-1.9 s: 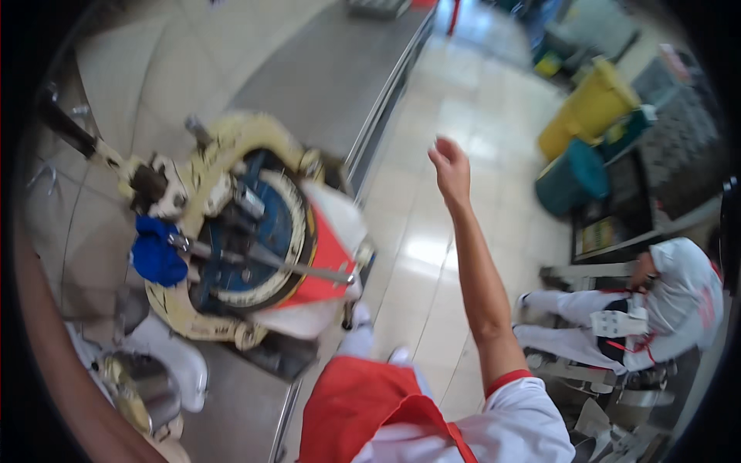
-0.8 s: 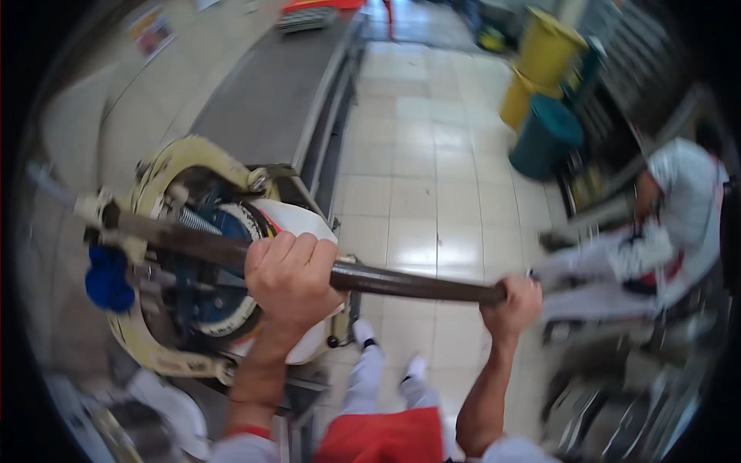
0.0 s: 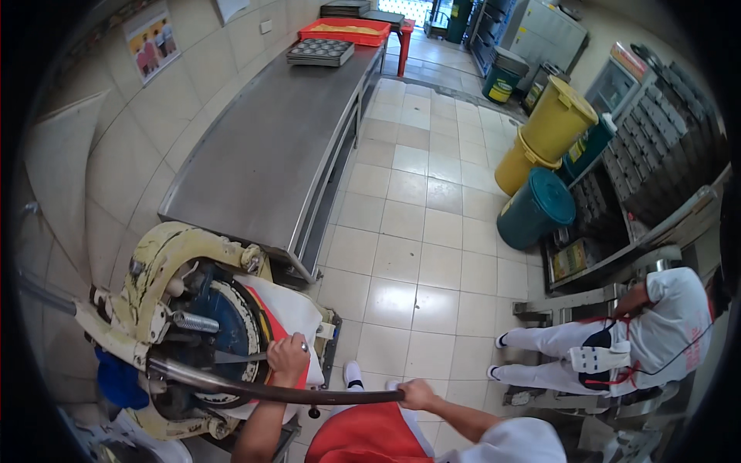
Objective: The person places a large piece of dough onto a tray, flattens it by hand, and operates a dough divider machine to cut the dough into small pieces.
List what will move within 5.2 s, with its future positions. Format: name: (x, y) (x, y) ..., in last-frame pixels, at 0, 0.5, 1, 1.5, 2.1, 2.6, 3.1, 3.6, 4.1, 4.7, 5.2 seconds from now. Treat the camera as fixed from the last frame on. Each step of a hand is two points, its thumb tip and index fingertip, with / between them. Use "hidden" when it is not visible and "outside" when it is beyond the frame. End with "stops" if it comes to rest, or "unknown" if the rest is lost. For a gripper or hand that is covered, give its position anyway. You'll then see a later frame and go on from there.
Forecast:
long dark metal press lever: (278, 394) (288, 391) (276, 382) (289, 400) (286, 369) (295, 342) (296, 335) (299, 325) (303, 322) stops
thin side lever with black knob: (315, 405) (316, 399) (316, 394) (321, 430) (318, 423) stops
left hand: (300, 345)/(299, 347) (312, 350)/(308, 353) (320, 411)/(309, 407) (324, 439)/(322, 438) (320, 437)/(319, 436) stops
right hand: (409, 401)/(414, 398) (402, 396)/(403, 392) (390, 398)/(396, 396) (412, 398)/(415, 395) (407, 395)/(415, 391) stops

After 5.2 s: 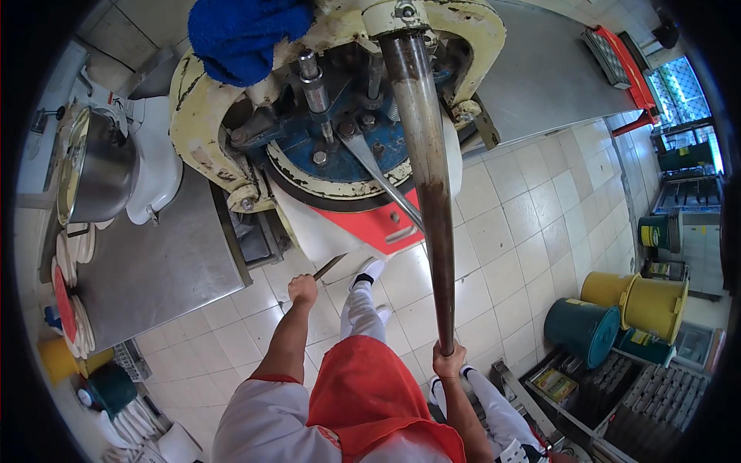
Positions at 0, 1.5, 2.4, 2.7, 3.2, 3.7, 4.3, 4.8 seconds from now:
long dark metal press lever: (434, 199) (363, 213) (364, 213) (367, 214) stops
right hand: (435, 345)/(442, 348) (423, 344)/(430, 346) (425, 344)/(432, 346) (425, 344)/(432, 346) (425, 345)/(432, 346) (435, 362)/(442, 364) stops

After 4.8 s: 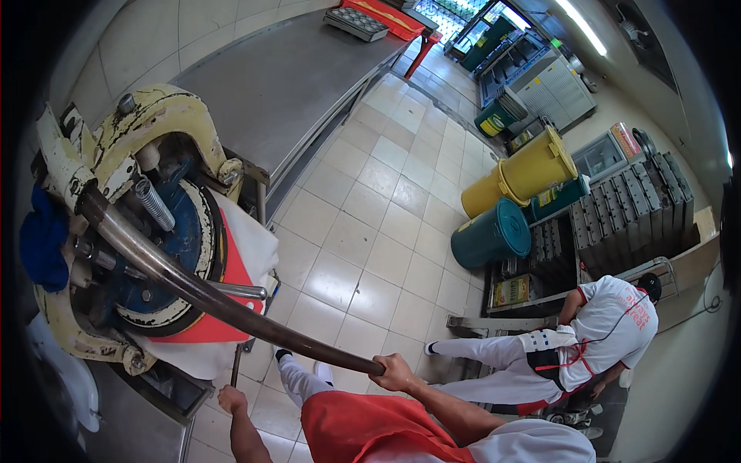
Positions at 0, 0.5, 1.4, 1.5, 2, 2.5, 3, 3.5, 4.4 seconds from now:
long dark metal press lever: (220, 306) (229, 302) (231, 297) (231, 298) (231, 297) (297, 258) (318, 228) (319, 222) (335, 214)
right hand: (370, 374)/(376, 371) (381, 376)/(388, 372) (389, 378)/(394, 373) (389, 378)/(394, 373) (389, 379)/(396, 375) (398, 377)/(409, 376) (407, 375)/(419, 374) (410, 377)/(424, 378) (424, 378)/(437, 378)

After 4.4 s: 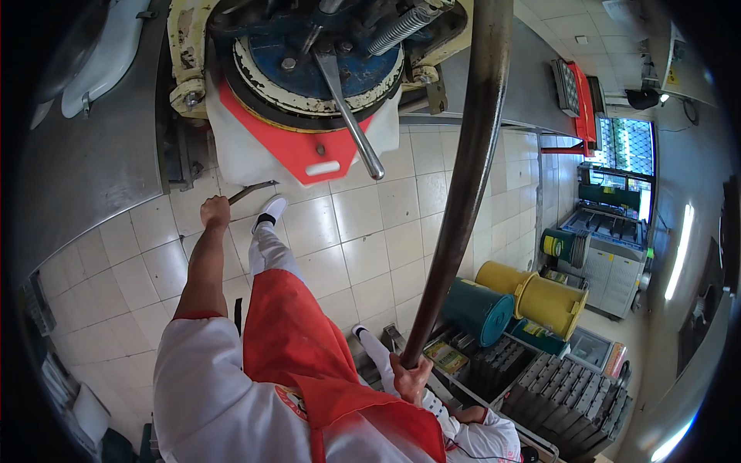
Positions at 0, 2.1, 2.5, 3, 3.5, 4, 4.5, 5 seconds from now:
long dark metal press lever: (467, 191) hidden hidden hidden hidden (653, 41) stops
red tray with small dough pieces: (310, 125) (318, 157) (362, 198) (448, 175) (485, 107) (487, 86) stops
right hand: (392, 356)/(400, 365) (383, 239)/(371, 236) (443, 262)/(430, 270) (491, 247)/(482, 251) (507, 172)/(504, 171) (508, 146)/(506, 145) stops

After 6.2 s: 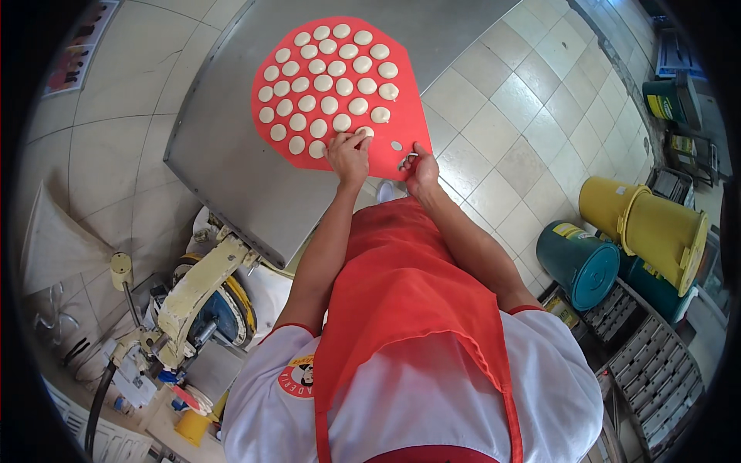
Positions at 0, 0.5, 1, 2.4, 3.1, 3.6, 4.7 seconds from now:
red tray with small dough pieces: (336, 96) (334, 94) (328, 93) (331, 92) (314, 100) stops
left hand: (369, 140)/(364, 134) (353, 241)/(353, 231) (344, 146)/(334, 135) (365, 275)/(353, 270) (398, 308)/(393, 311) (408, 362)/(406, 367) (319, 399)/(326, 395)
right hand: (416, 144)/(412, 146) (416, 143)/(411, 148) (413, 138)/(408, 141) (399, 98)/(393, 87) (388, 167)/(377, 164) (364, 379)/(379, 379) (237, 409)/(242, 409)

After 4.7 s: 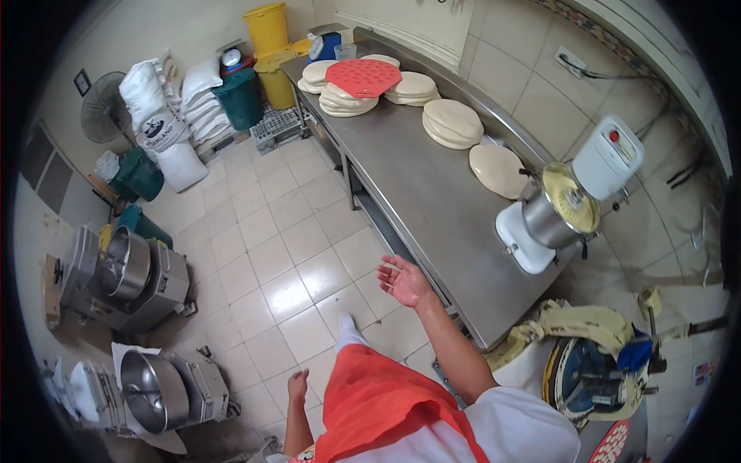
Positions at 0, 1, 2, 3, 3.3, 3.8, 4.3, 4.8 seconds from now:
red dimpled plastic tray: (364, 76) (366, 86) (416, 191) (412, 195) stops
large flat round dough piece: (499, 169) (499, 169) (499, 169) (502, 169) (478, 128) (410, 182) (416, 185) (416, 185)
left hand: (309, 368)/(304, 371) (313, 97)/(330, 104) (398, 186)/(408, 185) (495, 163)/(507, 160) (472, 114)/(487, 114) (421, 171)/(424, 167) (435, 167)/(436, 160) (415, 155)/(414, 148)
right hand: (398, 257)/(385, 259) (392, 101)/(389, 107) (417, 197)/(434, 198) (507, 183)/(522, 179) (494, 130)/(502, 135) (410, 186)/(433, 181) (404, 184)/(430, 181) (405, 175)/(422, 162)

